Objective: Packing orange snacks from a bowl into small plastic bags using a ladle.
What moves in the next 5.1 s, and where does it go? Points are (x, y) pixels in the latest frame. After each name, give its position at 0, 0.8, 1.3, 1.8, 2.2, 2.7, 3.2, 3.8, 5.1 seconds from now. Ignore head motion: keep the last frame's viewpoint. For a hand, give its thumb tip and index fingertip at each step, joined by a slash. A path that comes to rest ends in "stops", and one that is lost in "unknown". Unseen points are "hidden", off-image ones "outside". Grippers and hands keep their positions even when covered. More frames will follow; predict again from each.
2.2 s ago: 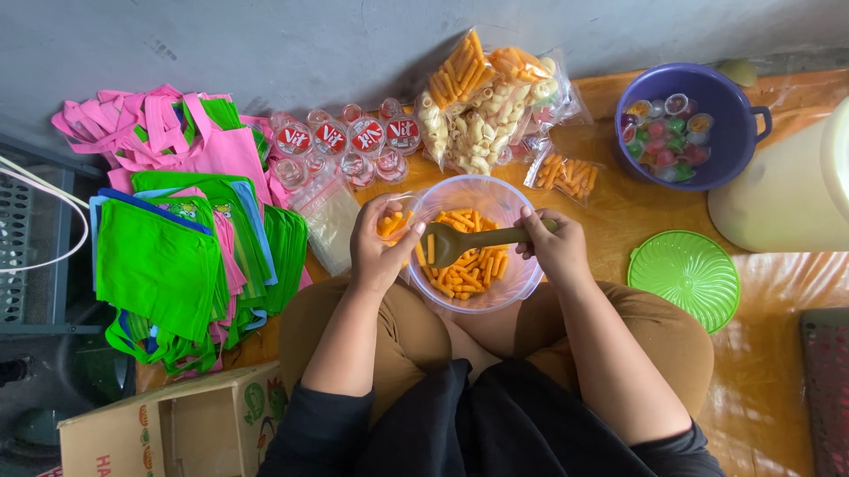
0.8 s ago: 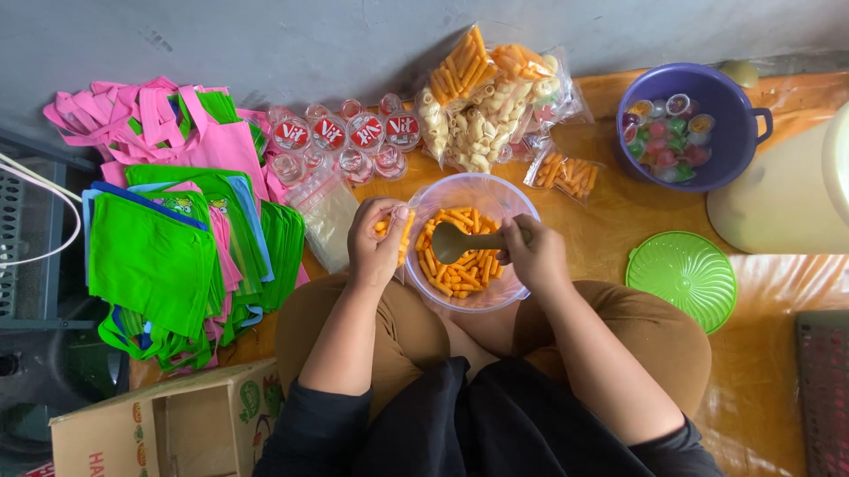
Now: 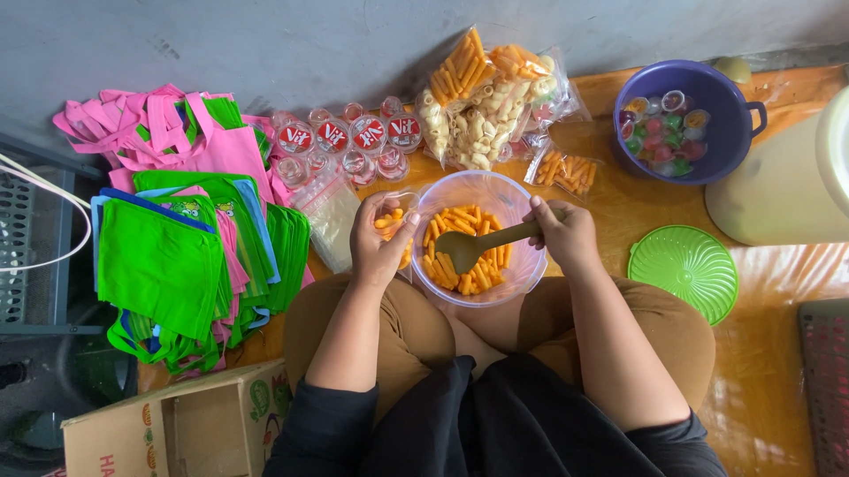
olive green ladle: (491, 240) (467, 249) (487, 238) (500, 228) (471, 247) (511, 226) (479, 218) (477, 231) (480, 210)
left hand: (417, 219)/(393, 198) (425, 224)/(397, 198) (424, 223)/(392, 196) (427, 226)/(394, 197) (428, 226)/(396, 197) (434, 236)/(397, 197) (438, 236)/(405, 198) (407, 204)/(404, 196) (433, 232)/(390, 191)
right hand: (535, 199)/(529, 217) (489, 221)/(487, 237) (557, 192)/(542, 213) (524, 207)/(526, 217) (493, 218)/(489, 233) (587, 183)/(571, 203) (535, 227)/(525, 251) (491, 208)/(494, 217) (547, 232)/(532, 243)

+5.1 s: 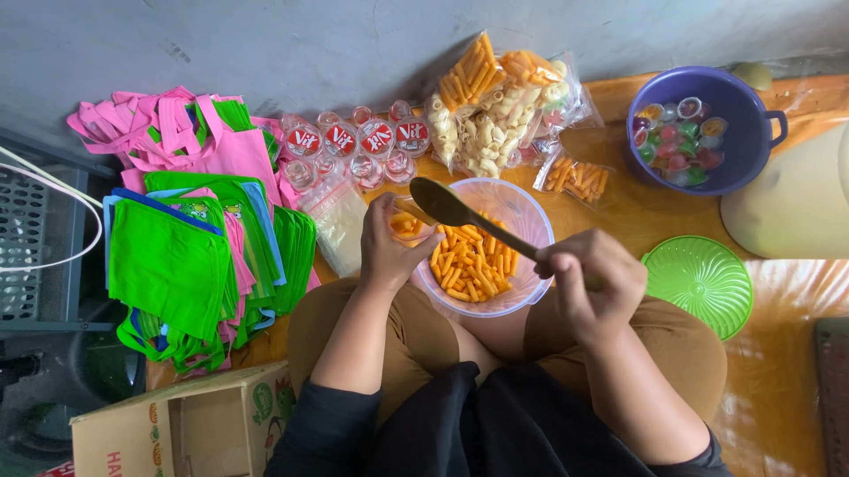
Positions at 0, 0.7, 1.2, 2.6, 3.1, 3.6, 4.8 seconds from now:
olive green ladle: (486, 225) (525, 202) (466, 242) (527, 203) (515, 208) (449, 246) (520, 217)
small clear zip bag of orange snacks: (410, 228) (401, 219) (392, 218) (408, 233) (402, 228) (392, 231) (394, 228)
left hand: (439, 241)/(396, 198) (415, 213)/(398, 197) (402, 210)/(376, 189) (438, 241)/(383, 195) (423, 223)/(400, 198) (402, 211)/(387, 211) (430, 236)/(384, 202)
right hand: (554, 251)/(539, 261) (589, 210)/(571, 234) (483, 226)/(480, 230) (644, 209)/(600, 214) (563, 249)/(544, 240) (435, 254)/(454, 249) (620, 184)/(575, 203)

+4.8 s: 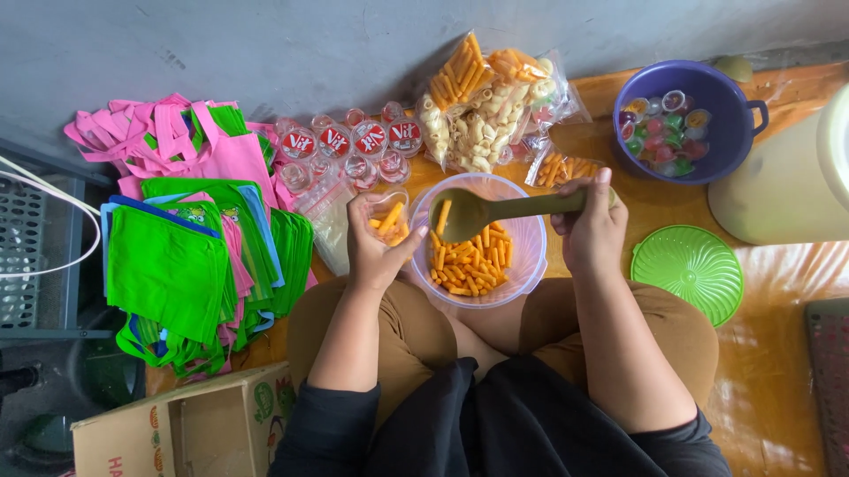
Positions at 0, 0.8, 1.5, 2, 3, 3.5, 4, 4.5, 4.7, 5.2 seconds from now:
olive green ladle: (512, 208) (508, 222) (458, 232) (465, 233) (560, 202) (541, 224) (554, 220) (512, 216) (476, 234) (473, 223)
small clear zip bag of orange snacks: (390, 223) (391, 224) (384, 220) (383, 217) (435, 233) (461, 230) (469, 233) (446, 220) (413, 210) (411, 209)
left hand: (426, 229)/(379, 198) (389, 206)/(385, 196) (392, 207)/(371, 189) (403, 213)/(361, 188) (463, 250)/(424, 200) (483, 252)/(457, 208) (486, 258)/(459, 210) (459, 236)/(432, 203) (425, 220)/(387, 191) (432, 228)/(409, 198)
right hand: (607, 171)/(564, 192) (530, 198)/(526, 212) (473, 220)/(475, 225) (483, 207)/(474, 221) (687, 175)/(630, 189) (624, 287)/(594, 258) (644, 272)/(614, 256) (530, 206)/(532, 205) (482, 218)/(486, 221) (483, 215)/(482, 214)

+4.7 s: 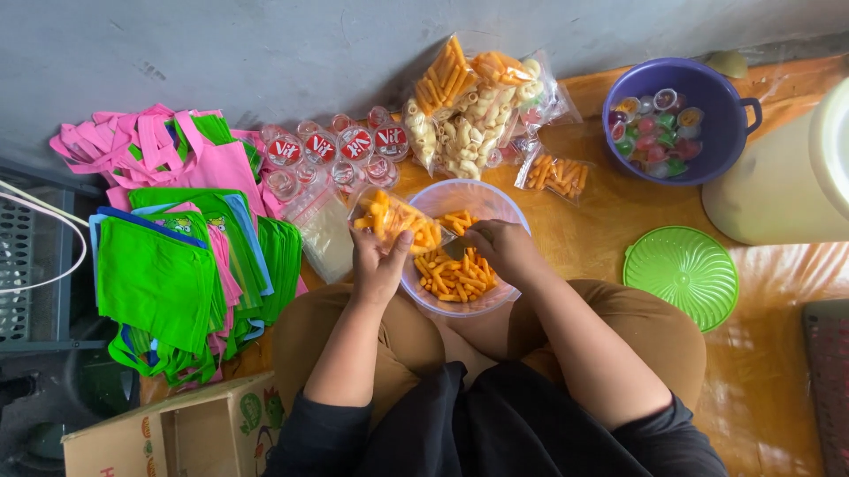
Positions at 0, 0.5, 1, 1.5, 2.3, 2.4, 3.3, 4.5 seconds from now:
olive green ladle: (463, 244) (462, 232) (461, 239) (508, 222) (526, 209) (503, 232) (467, 252) (467, 252)
small clear zip bag of orange snacks: (395, 223) (394, 221) (397, 225) (397, 226) (433, 234) (433, 231) (476, 235) (451, 253)
left hand: (408, 233)/(369, 203) (415, 240)/(392, 210) (416, 246)/(388, 209) (427, 253)/(397, 211) (446, 256)/(423, 211) (448, 253)/(431, 221) (452, 255)/(451, 251) (463, 261)/(449, 220)
right hand: (467, 229)/(471, 232) (469, 225)/(469, 223) (479, 212)/(472, 225) (566, 180)/(549, 200) (551, 223)/(547, 214) (518, 236)/(512, 231) (501, 223)/(507, 226) (471, 246)/(468, 237)

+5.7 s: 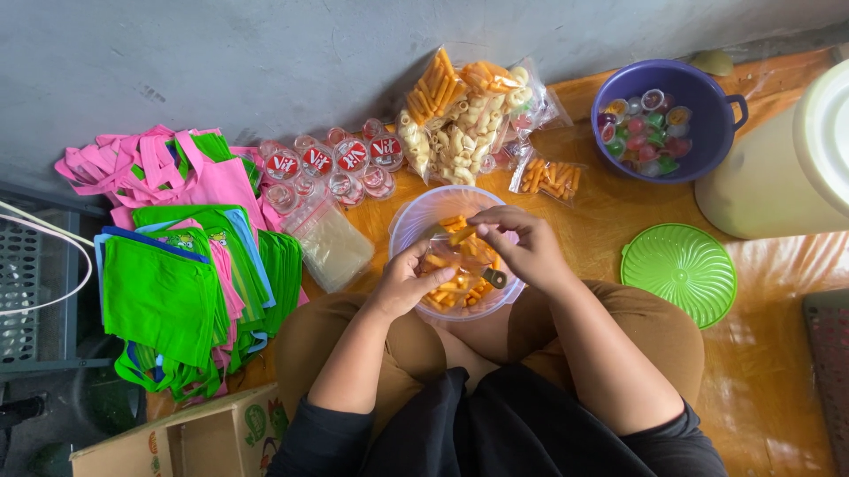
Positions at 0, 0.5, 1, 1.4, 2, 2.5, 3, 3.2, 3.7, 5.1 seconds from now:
small clear zip bag of orange snacks: (458, 260) (449, 268) (441, 267) (441, 268) (441, 269) (444, 269) (448, 271) (443, 270) (442, 279) (439, 270)
left hand: (461, 274)/(459, 248) (453, 270)/(452, 258) (466, 274)/(458, 243) (465, 274)/(456, 243) (450, 261)/(444, 221) (444, 252)/(446, 233) (449, 259)/(451, 230) (449, 251)/(460, 230) (431, 242)/(458, 230) (432, 249)/(431, 246)
right hand: (477, 230)/(469, 225) (453, 272)/(448, 257) (451, 266)/(450, 256) (455, 266)/(450, 265) (450, 269)/(449, 236) (456, 262)/(454, 240) (469, 249)/(460, 238) (446, 261)/(442, 241) (442, 274)/(438, 260) (459, 254)/(459, 249)

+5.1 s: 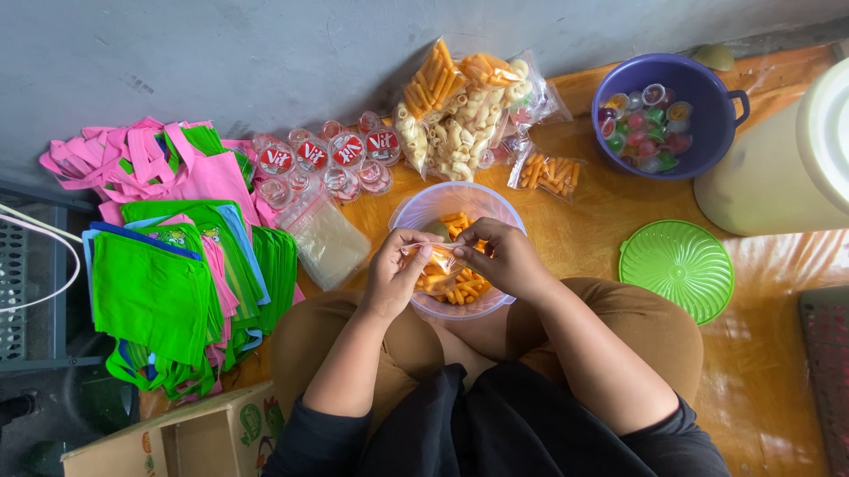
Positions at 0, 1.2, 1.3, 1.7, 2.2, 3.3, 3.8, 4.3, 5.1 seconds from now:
small clear zip bag of orange snacks: (438, 268) (438, 269) (441, 268) (444, 267) (446, 266) (443, 269) (447, 271) (431, 268) (549, 151)
left hand: (430, 247)/(429, 244) (420, 242)/(424, 246) (427, 240)/(431, 238) (428, 244)/(429, 242) (428, 244)/(430, 244) (431, 247)/(432, 250) (437, 250)/(437, 253) (399, 236)/(404, 240) (287, 207)/(287, 203)
right hand: (457, 251)/(458, 246) (453, 250)/(453, 249) (455, 249)/(456, 247) (460, 247)/(461, 245) (456, 246)/(459, 245) (448, 250)/(451, 250) (446, 254)/(449, 252) (453, 245)/(462, 244) (636, 169)/(629, 162)

